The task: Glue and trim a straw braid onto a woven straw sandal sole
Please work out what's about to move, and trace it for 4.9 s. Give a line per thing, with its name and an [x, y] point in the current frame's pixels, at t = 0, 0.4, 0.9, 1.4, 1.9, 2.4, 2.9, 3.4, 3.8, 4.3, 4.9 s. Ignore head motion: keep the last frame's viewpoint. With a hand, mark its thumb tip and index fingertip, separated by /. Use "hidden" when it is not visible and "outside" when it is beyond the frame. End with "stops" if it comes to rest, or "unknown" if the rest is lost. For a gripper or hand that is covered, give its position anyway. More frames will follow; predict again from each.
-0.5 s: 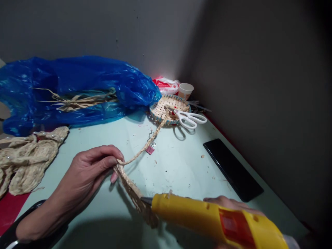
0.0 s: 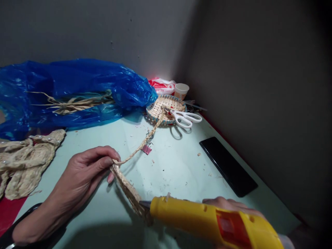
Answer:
woven straw sandal sole with braid: [131, 194] [131, 189] [136, 183] [142, 201] [139, 195] [136, 194] [136, 192] [143, 192] [143, 191] [143, 188] [138, 180]
left hand: [120, 158]/[118, 158] [120, 157]/[116, 155] [118, 158]/[119, 157] [126, 166]/[128, 171] [127, 163]/[131, 166] [128, 166]/[131, 169] [132, 169]/[131, 171] [132, 167]/[132, 168] [135, 169]/[133, 176] [132, 167]/[127, 174] [131, 164]/[123, 166]

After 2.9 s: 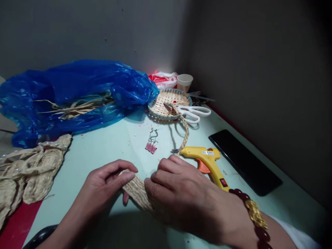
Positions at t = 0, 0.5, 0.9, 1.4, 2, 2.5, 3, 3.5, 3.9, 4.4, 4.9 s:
woven straw sandal sole with braid: [142, 196] [149, 195] [149, 194] [149, 191] [143, 183] [140, 184] [152, 185] [141, 176] [151, 180] [155, 185] [158, 185]
left hand: [136, 171]/[136, 173] [136, 169]/[136, 170] [139, 171]/[138, 178] [136, 170]/[132, 177] [133, 167]/[127, 169] [112, 161]/[131, 165] [155, 169]/[155, 178] [139, 162]/[143, 162] [149, 172]/[160, 163] [148, 180]/[165, 180] [145, 183]/[159, 188]
right hand: [155, 191]/[158, 199] [162, 191]/[154, 189] [163, 186]/[155, 187] [174, 183]/[158, 184] [157, 209]/[150, 177] [167, 189]/[153, 174] [171, 185]/[149, 163] [184, 171]/[175, 153] [166, 173]/[160, 171] [168, 178]/[162, 176] [164, 178]/[160, 177]

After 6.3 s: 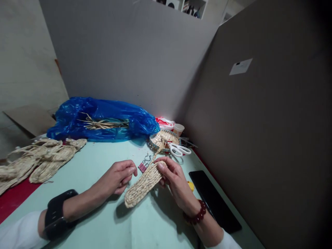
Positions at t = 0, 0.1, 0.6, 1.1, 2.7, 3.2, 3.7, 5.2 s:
woven straw sandal sole with braid: [144, 185] [144, 188] [134, 190] [129, 191] [130, 192] [128, 193] [133, 200] [137, 208]
left hand: [140, 165]/[134, 175] [138, 165]/[128, 179] [140, 192]/[143, 197] [134, 187]/[135, 199] unknown
right hand: [158, 162]/[156, 165] [157, 164]/[154, 167] [146, 176]/[145, 172] [171, 158]/[172, 163] [147, 181]/[142, 183] [149, 187]/[139, 180] [145, 182]/[141, 182] [145, 181]/[147, 192]

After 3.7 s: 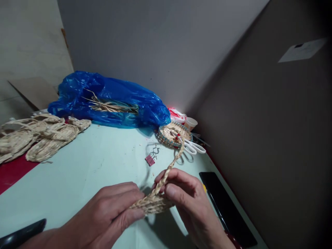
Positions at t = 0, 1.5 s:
woven straw sandal sole with braid: [146, 205] [149, 213]
left hand: [142, 207]/[145, 227] [138, 208]/[148, 207]
right hand: [165, 185]/[157, 183] [162, 183]/[162, 196]

